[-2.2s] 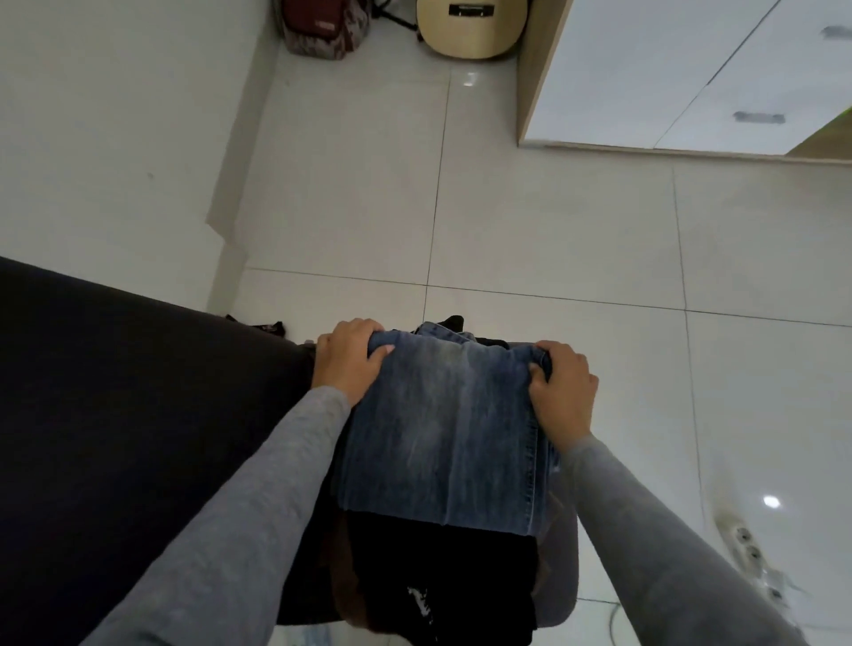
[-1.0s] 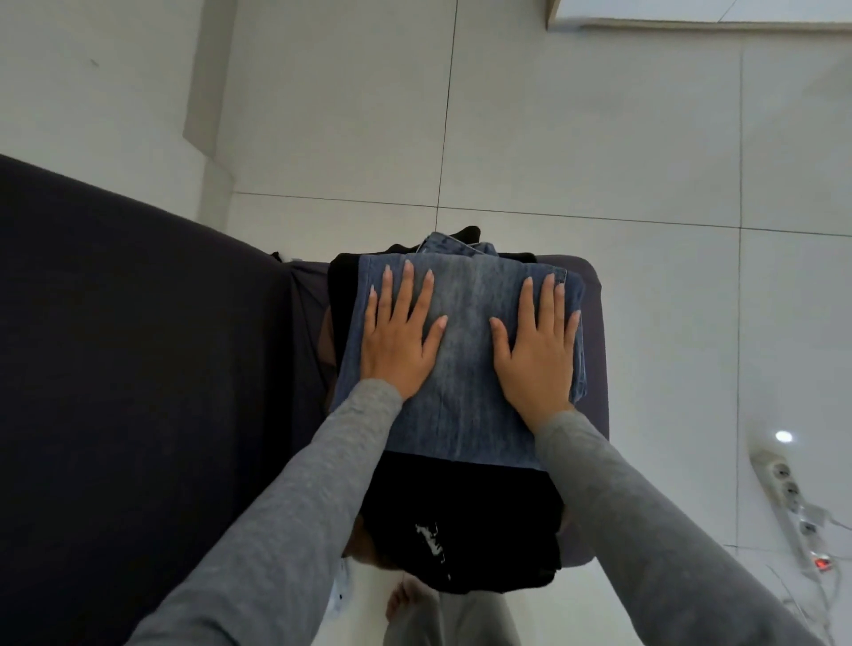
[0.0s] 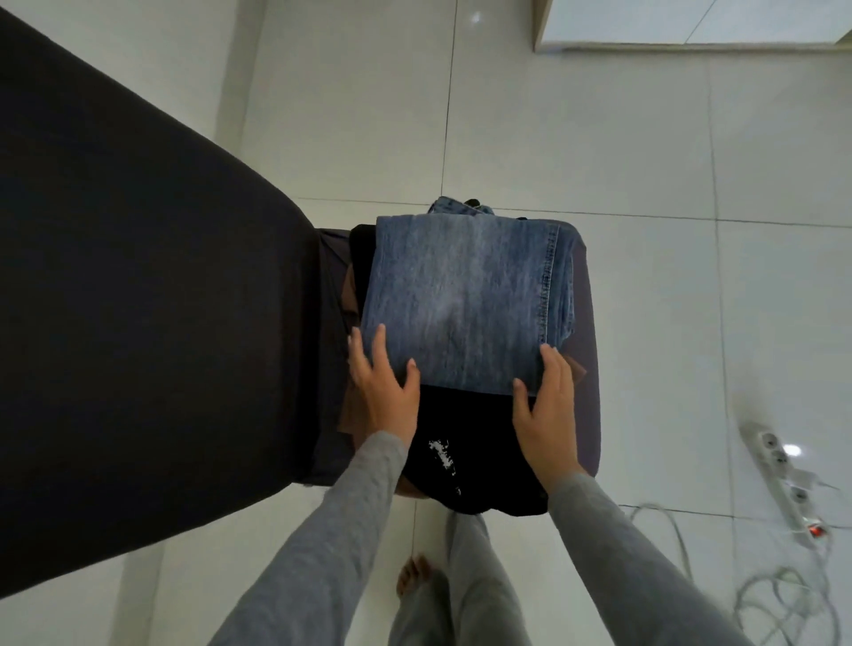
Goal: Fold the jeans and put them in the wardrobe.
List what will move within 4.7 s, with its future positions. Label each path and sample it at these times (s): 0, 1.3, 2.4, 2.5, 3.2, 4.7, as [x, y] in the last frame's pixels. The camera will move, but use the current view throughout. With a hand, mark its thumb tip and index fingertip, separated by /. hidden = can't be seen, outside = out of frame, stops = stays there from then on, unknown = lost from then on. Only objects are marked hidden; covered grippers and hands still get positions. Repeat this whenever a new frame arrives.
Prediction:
blue jeans: [469, 304] [466, 303] hidden hidden hidden outside
left hand: [410, 359]/[378, 325] [408, 263]/[390, 288] unknown
right hand: [516, 379]/[539, 345] [527, 290]/[526, 312] unknown

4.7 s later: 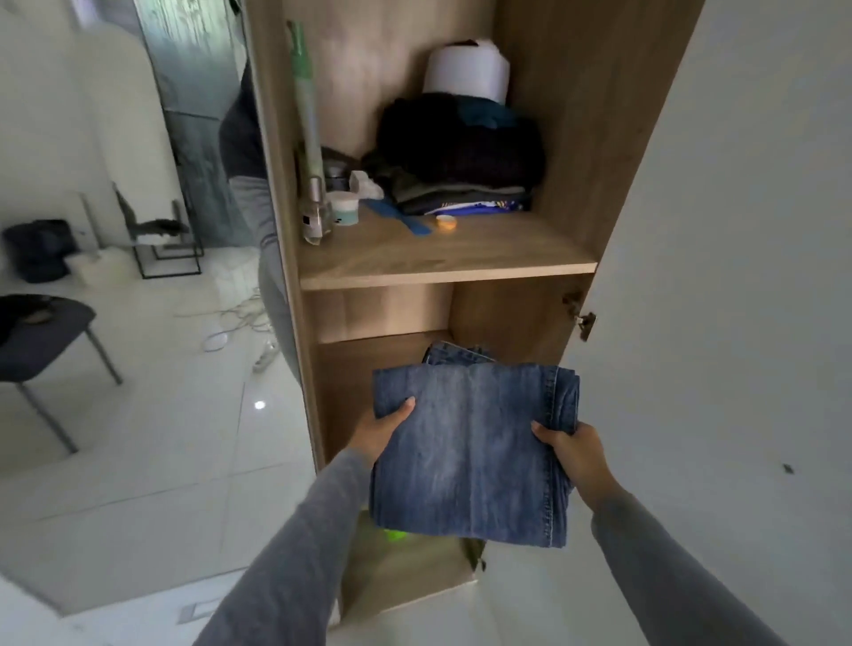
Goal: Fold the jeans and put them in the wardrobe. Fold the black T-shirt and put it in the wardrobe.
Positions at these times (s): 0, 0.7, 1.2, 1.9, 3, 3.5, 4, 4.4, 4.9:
blue jeans: [473, 453] [423, 417] [422, 418] [422, 427] [396, 379] [388, 364] [389, 362] [399, 369] [399, 369]
left hand: [419, 399]/[412, 399] [382, 398]/[359, 409] [395, 445]/[380, 429] [408, 474]/[390, 478] [391, 404]/[372, 385] [384, 382]/[366, 370] [379, 387]/[365, 372] [385, 418]/[370, 405] [413, 406]/[394, 389]
right hand: [530, 425]/[536, 422] [453, 403]/[457, 403] [450, 443]/[452, 420] [445, 482]/[445, 471] [412, 399]/[407, 382] [403, 381]/[399, 365] [410, 385]/[404, 364] [426, 417]/[423, 404] [462, 419]/[450, 404]

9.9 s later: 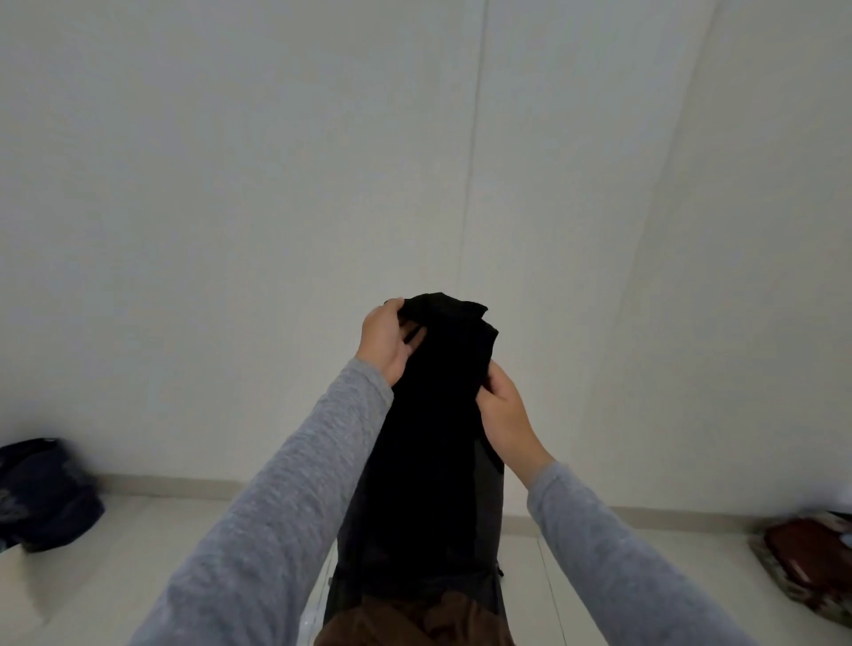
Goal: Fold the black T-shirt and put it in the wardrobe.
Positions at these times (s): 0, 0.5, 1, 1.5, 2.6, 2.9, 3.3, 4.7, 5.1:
black T-shirt with cat print: [426, 446] [467, 517] [493, 506] [443, 477] [446, 505] [438, 491] [433, 495] outside hidden
left hand: [406, 304]/[414, 304] [447, 338]/[460, 353] [473, 394]/[482, 412] [371, 297]/[380, 314] [348, 367]/[357, 356] [354, 354]/[345, 348] [379, 377]/[354, 353] outside outside
right hand: [461, 372]/[451, 357] [455, 331]/[456, 364] [503, 318]/[516, 355] [490, 421]/[497, 421] [516, 407]/[528, 409] [539, 398]/[541, 413] [541, 352]/[537, 366] outside unknown

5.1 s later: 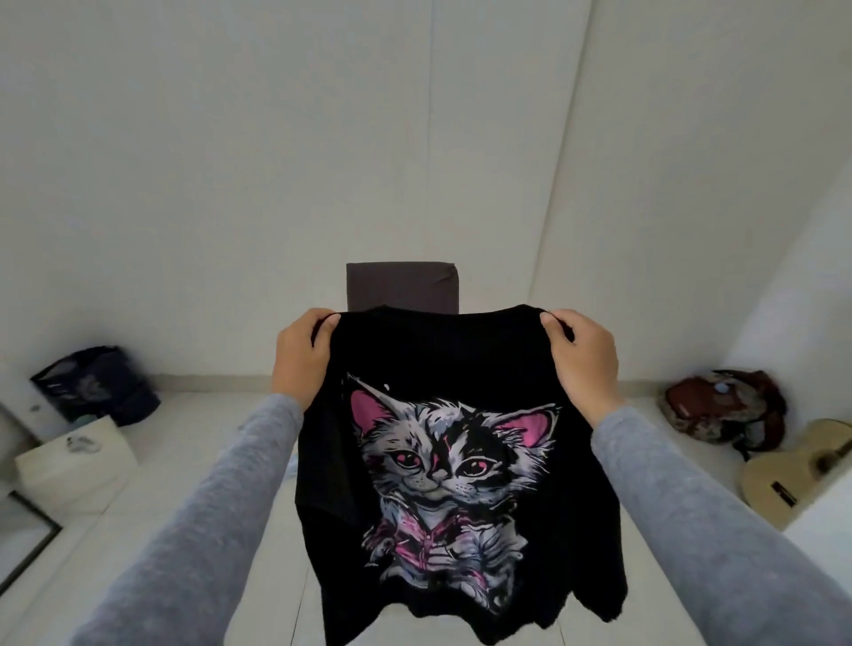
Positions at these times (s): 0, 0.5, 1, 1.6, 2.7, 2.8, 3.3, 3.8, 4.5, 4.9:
black T-shirt with cat print: [453, 473] [422, 537] [402, 461] [398, 409] [405, 439] [406, 437] [406, 438] [405, 449] [400, 454] [397, 449]
left hand: [332, 317]/[341, 319] [326, 411]/[334, 409] [330, 402]/[336, 404] [341, 362]/[345, 367] [359, 405]/[360, 404] [361, 405]/[360, 399] [380, 425]/[394, 414] [369, 427]/[389, 414] [336, 463]/[362, 453] [348, 447]/[359, 444]
right hand: [547, 311]/[540, 322] [504, 413]/[506, 423] [481, 409]/[484, 417] [464, 366]/[462, 371] [446, 400]/[448, 402] [447, 404]/[450, 401] [435, 421]/[444, 425] [405, 463]/[422, 468] [330, 504]/[349, 496] [336, 511]/[342, 515]

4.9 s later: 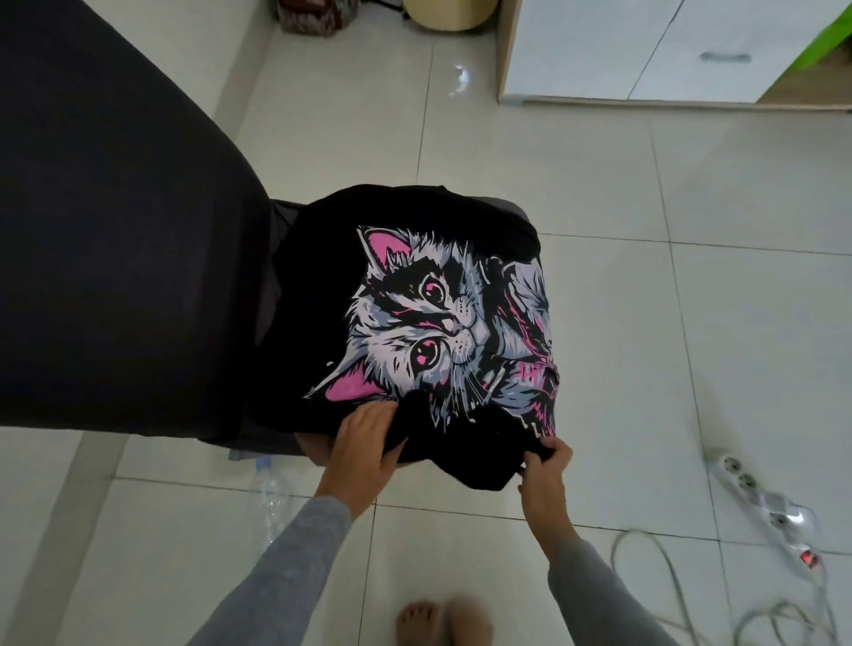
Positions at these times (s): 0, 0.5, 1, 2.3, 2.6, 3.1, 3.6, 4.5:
black T-shirt with cat print: [419, 326] [417, 323] [420, 323] [426, 288] [418, 295] [417, 292] [411, 282] [398, 288]
left hand: [408, 432]/[401, 407] [389, 368]/[385, 360] [413, 382]/[365, 357] [324, 267]/[307, 274] [299, 364]/[279, 361] [298, 326]/[279, 313] [289, 312]/[295, 328] [328, 286]/[340, 265]
right hand: [527, 453]/[537, 440] [537, 431]/[502, 434] [541, 446]/[564, 432] [559, 334]/[573, 329] [546, 380]/[552, 390] [518, 350]/[533, 333] [363, 295]/[350, 250] [425, 300]/[419, 284]

